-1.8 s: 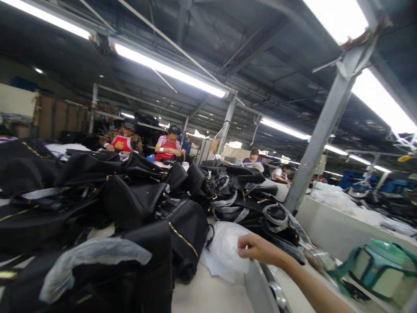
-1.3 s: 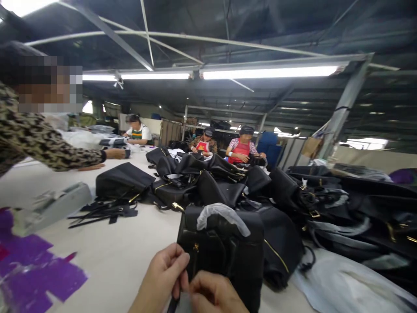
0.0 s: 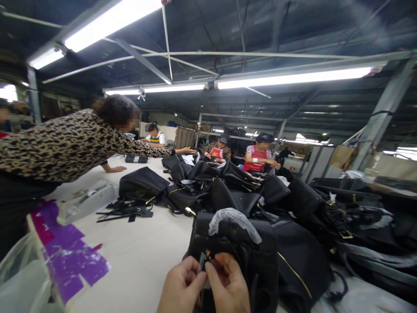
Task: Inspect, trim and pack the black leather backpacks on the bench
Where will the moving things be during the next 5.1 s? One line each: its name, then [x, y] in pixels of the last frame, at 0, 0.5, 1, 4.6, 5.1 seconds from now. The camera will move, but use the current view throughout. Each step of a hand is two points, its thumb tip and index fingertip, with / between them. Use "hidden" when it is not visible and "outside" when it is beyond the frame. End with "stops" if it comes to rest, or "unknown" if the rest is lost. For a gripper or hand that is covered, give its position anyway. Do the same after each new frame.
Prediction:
black leather backpack with wrapped handle: [235, 263] [234, 263] [235, 262] [224, 239] [224, 239]
small translucent white wrapping strip: [203, 263] [206, 283] [203, 280] hidden hidden

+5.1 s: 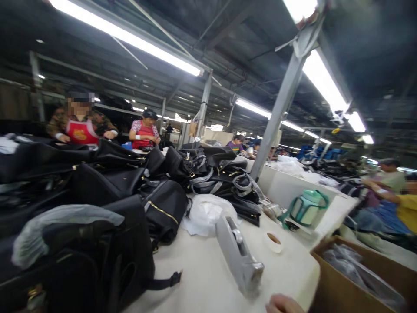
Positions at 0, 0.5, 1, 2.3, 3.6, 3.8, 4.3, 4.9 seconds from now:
black leather backpack with wrapped handle: [78, 256] [98, 270] [92, 270] [102, 268] [101, 266] [100, 266] [103, 264] [98, 271]
right hand: [257, 299]/outside outside outside outside [50, 308]/outside [51, 305]/outside [51, 304]/outside [40, 309]/outside

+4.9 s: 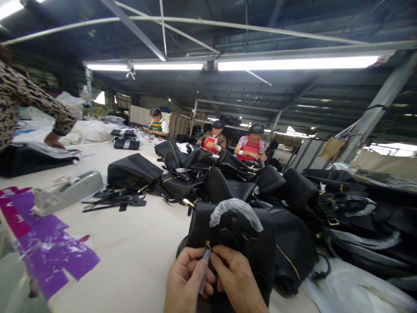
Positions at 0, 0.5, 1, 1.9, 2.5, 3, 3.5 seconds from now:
small translucent white wrapping strip: [205, 268] [206, 262] [207, 280] [207, 263] [206, 262] [205, 266] [206, 273]
left hand: [209, 258]/[207, 257] [209, 260]/[207, 258] [197, 260]/[202, 267] [205, 265]/[206, 277] [204, 269]/[208, 270] [208, 272]/[206, 265] [209, 264]/[202, 269]
right hand: [207, 249]/[206, 268] [210, 248]/[216, 273] [207, 251]/[207, 266] [206, 256]/[216, 277] [205, 256]/[209, 273] [210, 259]/[214, 275] [206, 254]/[208, 270]

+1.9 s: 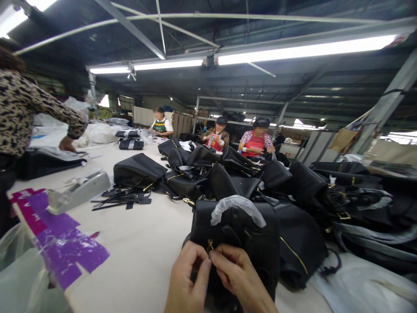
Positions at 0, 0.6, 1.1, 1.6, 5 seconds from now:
black leather backpack with wrapped handle: [233, 248] [234, 248] [235, 249] [232, 249] [216, 214]
small translucent white wrapping strip: [210, 256] [209, 255] [209, 259] [209, 266] hidden
left hand: [208, 259]/[209, 270] [208, 263]/[211, 263] [212, 265]/[210, 259] [212, 257]/[205, 263] [145, 207]/[144, 199]
right hand: [208, 250]/[219, 270] [208, 249]/[212, 266] [213, 252]/[218, 268] [208, 248]/[212, 264] unknown

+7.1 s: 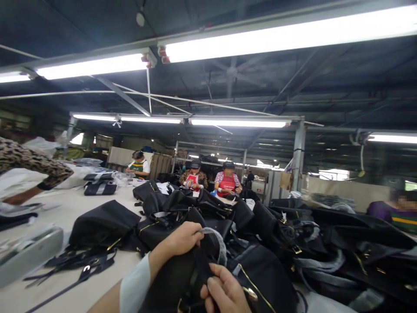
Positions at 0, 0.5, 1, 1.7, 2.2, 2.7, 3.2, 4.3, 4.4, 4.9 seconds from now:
black leather backpack with wrapped handle: [182, 278] [195, 276] [190, 273] [198, 308] outside stops
black leather tag strap with gold buckle: hidden [207, 260] [209, 257] [204, 272] [204, 276] [205, 280] [201, 288] [204, 299] [206, 300] [202, 301]
left hand: [202, 236]/[204, 245] [198, 244]/[195, 252] [213, 225]/[202, 233] [197, 269]/[205, 277] [195, 280]/[200, 291] [206, 286]/[197, 303] [204, 303]/[196, 310] outside/[196, 312] outside outside

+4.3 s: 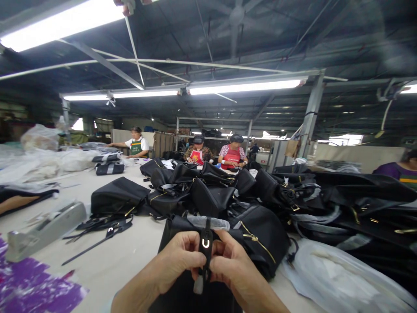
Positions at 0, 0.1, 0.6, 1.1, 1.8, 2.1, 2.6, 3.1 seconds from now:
black leather tag strap with gold buckle: [206, 246] [207, 247] [204, 248] [206, 249] [204, 250] [203, 252] [204, 249] [208, 255]
left hand: [206, 263]/[199, 255] [204, 263]/[201, 257] [202, 265]/[204, 261] [201, 261]/[202, 263] [205, 267]/[205, 264] [206, 270]/[205, 265] [211, 275]/[205, 261] [203, 255]/[206, 259]
right hand: [209, 267]/[203, 237] [212, 268]/[205, 235] [206, 257]/[209, 231] [207, 256]/[211, 233] [210, 258]/[213, 235] [207, 260]/[213, 236] [208, 256]/[213, 239] [213, 265]/[217, 261]

